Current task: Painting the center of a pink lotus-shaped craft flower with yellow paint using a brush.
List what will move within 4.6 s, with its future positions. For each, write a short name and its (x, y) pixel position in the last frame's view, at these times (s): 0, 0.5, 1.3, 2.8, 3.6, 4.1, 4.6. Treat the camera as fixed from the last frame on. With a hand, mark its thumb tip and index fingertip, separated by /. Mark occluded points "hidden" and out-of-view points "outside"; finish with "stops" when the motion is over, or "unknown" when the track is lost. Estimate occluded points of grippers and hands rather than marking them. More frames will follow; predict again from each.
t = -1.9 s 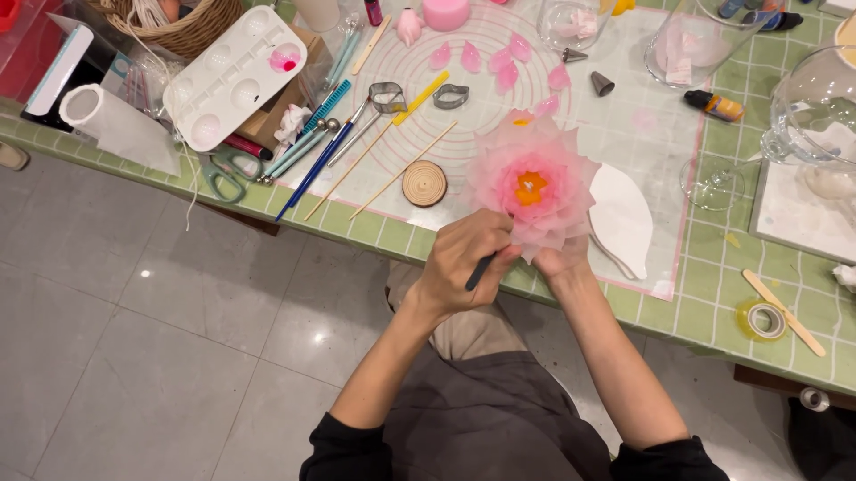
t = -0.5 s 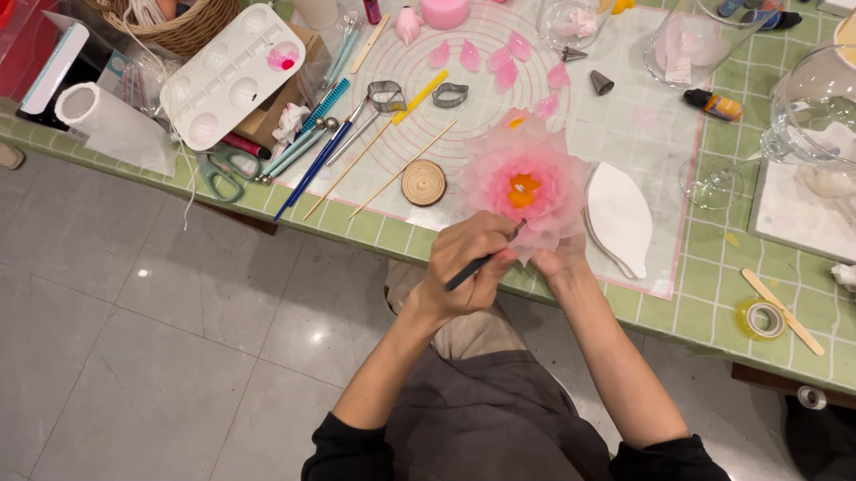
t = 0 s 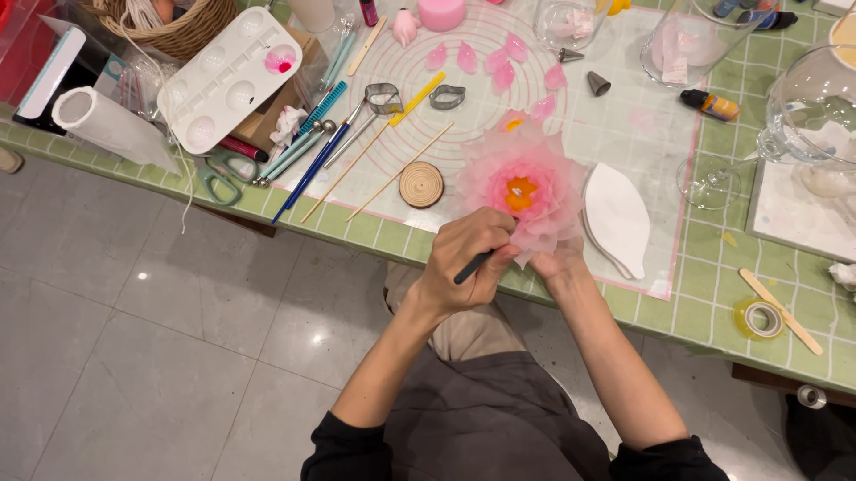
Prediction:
black-handled paintbrush: (483, 257) (484, 246) (486, 255) (510, 260) (493, 244) (500, 243) (494, 225)
left hand: (522, 245)/(504, 243) (520, 237)/(502, 239) (522, 245)/(505, 243) (548, 251)/(531, 240) (525, 243)/(507, 238) (538, 238)/(521, 234) (529, 220)/(513, 220)

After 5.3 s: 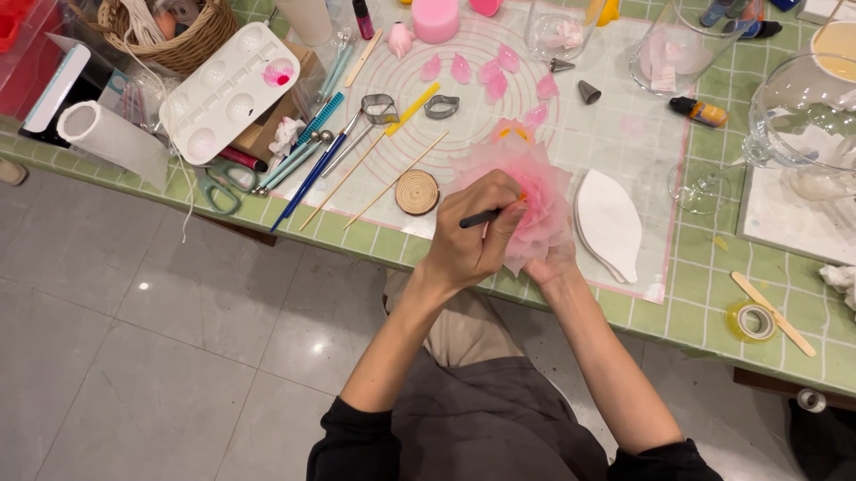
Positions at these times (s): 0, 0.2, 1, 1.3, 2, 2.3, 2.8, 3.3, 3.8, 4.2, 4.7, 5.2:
large pink lotus flower: (522, 203) (522, 204) (522, 209) (522, 213) (524, 218) (523, 216) (521, 216) (516, 216) (509, 212) stops
black-handled paintbrush: (491, 214) (495, 211) (486, 175) (491, 167) (499, 175) (487, 195) (483, 208) (481, 210) (467, 205) (470, 204) (451, 196) (434, 185)
left hand: (528, 202)/(513, 209) (528, 201)/(514, 206) (519, 163)/(508, 176) (519, 158)/(509, 168) (529, 165)/(518, 173) (520, 179)/(506, 190) (514, 193)/(500, 197) (509, 193)/(498, 198) (491, 189)/(485, 195) (499, 187)/(491, 194) (461, 179)/(464, 187) (413, 174)/(427, 185)
right hand: (541, 191)/(522, 177) (532, 195)/(519, 177) (542, 185)/(513, 171) (538, 185)/(509, 170) (537, 191)/(507, 175) (533, 204)/(511, 183) (533, 202)/(508, 187) (534, 198)/(509, 186) (540, 201)/(508, 187) (537, 196)/(505, 188) (537, 198)/(503, 187) (540, 206)/(501, 178)

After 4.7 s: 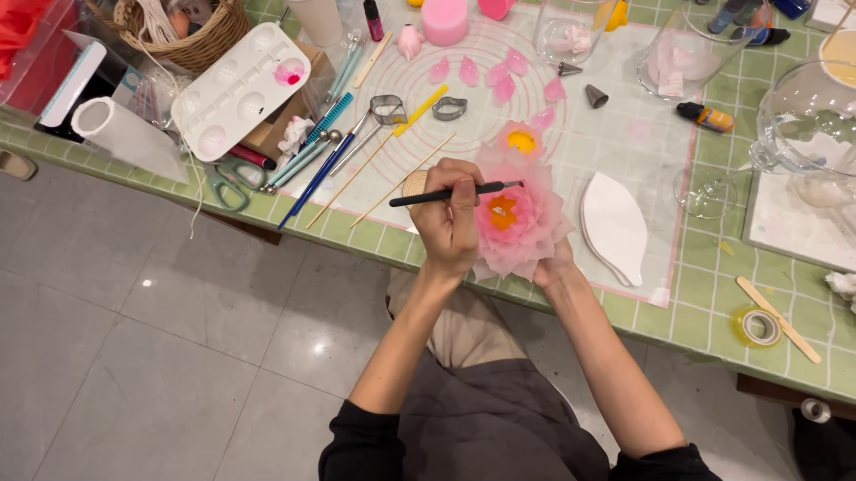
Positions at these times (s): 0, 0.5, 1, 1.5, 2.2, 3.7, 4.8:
large pink lotus flower: (507, 215) (509, 216) (508, 216) (508, 216) (512, 210) (516, 196) (517, 199)
black-handled paintbrush: (456, 194) (439, 183) (438, 182) (437, 180) (438, 175) (486, 250) (449, 212)
left hand: (466, 177)/(468, 185) (418, 171)/(432, 183) (416, 167)/(431, 181) (415, 167)/(428, 178) (450, 164)/(454, 171) (516, 239)/(498, 238) (442, 207)/(444, 207)
right hand: (540, 200)/(507, 189) (543, 206)/(505, 179) (534, 199)/(500, 178) (532, 190)/(493, 174) (541, 187)/(506, 170) (549, 191)/(521, 167) (545, 201)/(519, 172)

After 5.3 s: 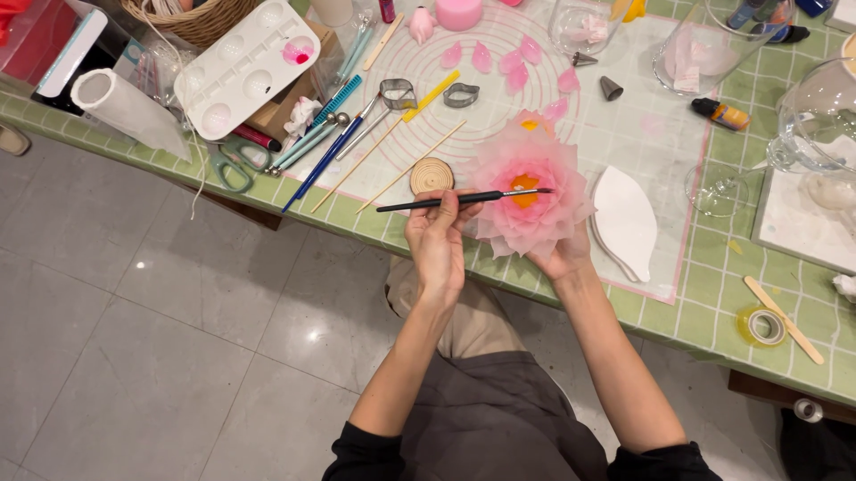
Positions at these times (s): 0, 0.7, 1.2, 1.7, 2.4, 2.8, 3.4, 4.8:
large pink lotus flower: (527, 191) (529, 186) (525, 183) (526, 198) (535, 192) (532, 190) (543, 171) (517, 171)
black-handled paintbrush: (463, 199) (477, 256) (470, 252) (339, 217) (427, 195) (413, 190) (452, 258) (429, 281)
crumpled white tissue: (301, 115) (301, 115) (301, 115) (301, 115) (301, 115) (301, 115) (301, 115) (466, 134)
left hand: (446, 194)/(446, 192) (497, 245)/(487, 244) (499, 241)/(486, 241) (330, 216)/(330, 214) (472, 190)/(460, 185) (463, 189)/(456, 184) (469, 227)/(468, 207) (484, 149)/(477, 126)
right hand: (561, 186)/(529, 165) (562, 201)/(531, 152) (575, 178)/(535, 158) (567, 175)/(526, 156) (565, 168)/(527, 154) (572, 176)/(530, 148) (555, 176)/(529, 149) (559, 152)/(505, 136)

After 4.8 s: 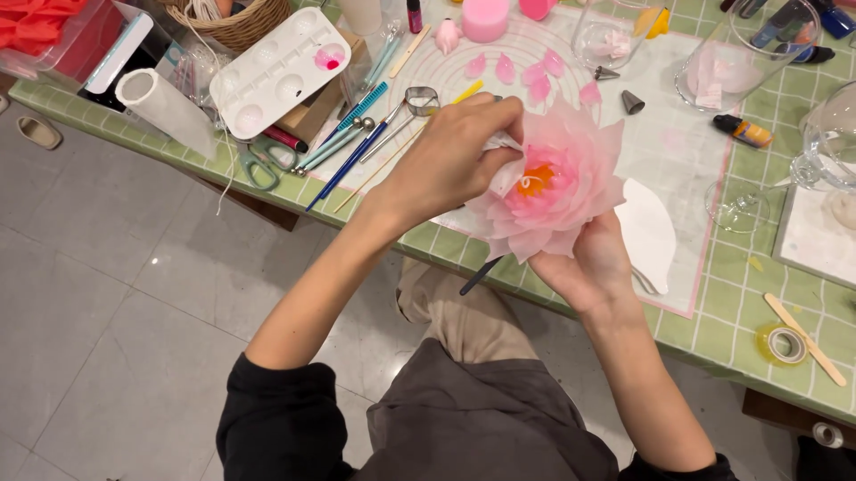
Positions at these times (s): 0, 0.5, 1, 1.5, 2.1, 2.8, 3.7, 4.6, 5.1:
large pink lotus flower: (546, 180) (541, 183) (538, 186) (536, 190) (532, 184) (582, 169) (549, 150) (545, 177) (535, 178)
black-handled paintbrush: (484, 270) (484, 270) (484, 270) (484, 270) (484, 270) (484, 270) (473, 234) (463, 160) (506, 177)
crumpled white tissue: (503, 142) (510, 138) (500, 134) (502, 136) (503, 140) (320, 81) (347, 141) stops
left hand: (516, 157)/(511, 135) (513, 150)/(511, 130) (502, 145)/(499, 131) (508, 150)/(502, 136) (511, 152)/(501, 137) (335, 85)/(330, 75) (492, 223)/(488, 208) (488, 202)/(476, 192) (524, 221)/(510, 203)
right hand: (589, 164)/(534, 146) (590, 171)/(539, 147) (585, 173)/(548, 148) (584, 176)/(544, 153) (576, 176)/(537, 150) (588, 164)/(550, 140) (593, 161)/(533, 134) (573, 169)/(536, 152) (571, 175)/(533, 162)

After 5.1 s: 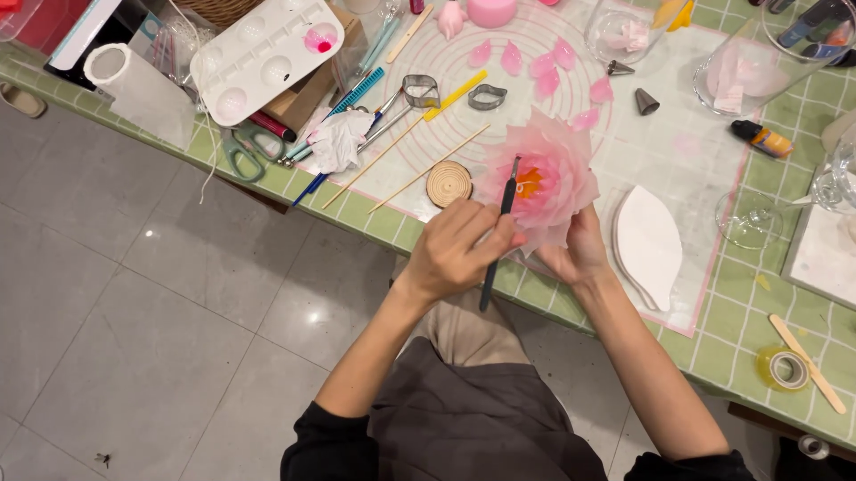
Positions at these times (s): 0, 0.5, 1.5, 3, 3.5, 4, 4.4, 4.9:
large pink lotus flower: (538, 182) (537, 181) (541, 180) (545, 181) (547, 185) (546, 188) (539, 193) (541, 199)
black-handled paintbrush: (500, 234) (497, 244) (495, 231) (459, 251) (460, 252) (475, 254) (472, 265) (451, 271)
left hand: (523, 237)/(509, 219) (527, 249)/(512, 233) (526, 237)/(512, 222) (495, 242)/(478, 232) (491, 235)/(477, 232) (507, 245)/(491, 237) (508, 255)/(488, 247) (487, 254)/(472, 250)
right hand: (576, 180)/(536, 163) (576, 179)/(539, 162) (576, 181)/(541, 166) (579, 178)/(540, 157) (594, 193)/(542, 157) (594, 182)/(551, 161) (578, 180)/(543, 161) (583, 176)/(545, 159)

